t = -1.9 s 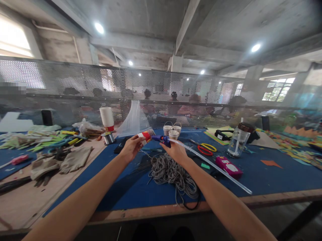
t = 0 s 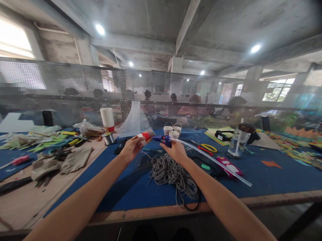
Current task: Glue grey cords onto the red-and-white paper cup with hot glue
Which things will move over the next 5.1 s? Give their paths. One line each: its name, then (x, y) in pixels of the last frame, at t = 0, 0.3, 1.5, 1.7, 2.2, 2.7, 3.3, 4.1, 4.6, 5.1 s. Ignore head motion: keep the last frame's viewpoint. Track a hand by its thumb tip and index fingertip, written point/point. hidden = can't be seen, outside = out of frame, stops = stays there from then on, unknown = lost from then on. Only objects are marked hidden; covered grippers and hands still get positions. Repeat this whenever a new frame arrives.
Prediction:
red-and-white paper cup wrapped with grey cord: (146, 137) (147, 137) (152, 139) (153, 140) (154, 141) (157, 144) (159, 146) stops
blue hot glue gun with long glue stick: (165, 139) (168, 135) (164, 149) (164, 149) (164, 149) hidden hidden hidden hidden hidden
left hand: (145, 138)/(143, 136) (145, 138)/(143, 136) (150, 141)/(149, 137) (152, 141)/(151, 138) (153, 142)/(153, 140) (156, 144)/(156, 142) (158, 147)/(158, 144) (159, 149)/(159, 145) stops
right hand: (161, 144)/(164, 142) (165, 139)/(168, 137) (167, 142)/(165, 135) (164, 143)/(163, 139) (166, 140)/(165, 140) stops

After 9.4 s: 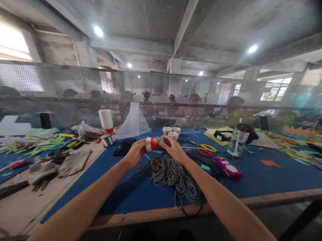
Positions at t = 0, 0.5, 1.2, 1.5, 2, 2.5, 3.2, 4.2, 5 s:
red-and-white paper cup wrapped with grey cord: (153, 144) (155, 144) (151, 141) (150, 140) (150, 141) (150, 140) (149, 141) (148, 139) (147, 138)
blue hot glue gun with long glue stick: hidden hidden (165, 149) (165, 149) (168, 148) (170, 139) (173, 130) (166, 137) (164, 140)
left hand: (151, 142)/(153, 141) (153, 144)/(155, 142) (147, 139)/(149, 140) (146, 139)/(147, 139) (147, 140)/(147, 140) (146, 139)/(147, 139) (147, 140)/(146, 141) (148, 140)/(147, 138) (147, 139)/(147, 137)
right hand: (161, 143)/(161, 137) (162, 143)/(160, 138) (164, 143)/(164, 143) (170, 141)/(169, 141) (170, 150)/(176, 153) (172, 141)/(174, 145) (171, 135)/(172, 134) (162, 142)/(163, 139) (160, 145)/(163, 141)

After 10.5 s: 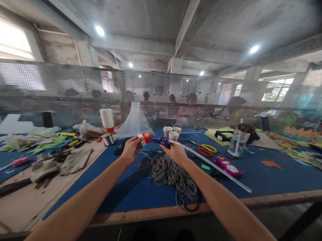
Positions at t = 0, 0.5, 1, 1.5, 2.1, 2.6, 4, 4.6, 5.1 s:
red-and-white paper cup wrapped with grey cord: (146, 137) (146, 138) (146, 139) (146, 139) (150, 141) (153, 142) (156, 146) (158, 147) (158, 148)
blue hot glue gun with long glue stick: (165, 141) (164, 141) (169, 139) (173, 137) (171, 146) (167, 148) hidden hidden hidden
left hand: (145, 138)/(145, 136) (144, 138)/(144, 137) (144, 138)/(143, 138) (143, 138)/(143, 137) (147, 139)/(146, 139) (151, 142)/(150, 140) (157, 145)/(157, 144) (158, 148)/(159, 145) (158, 148)/(159, 146)

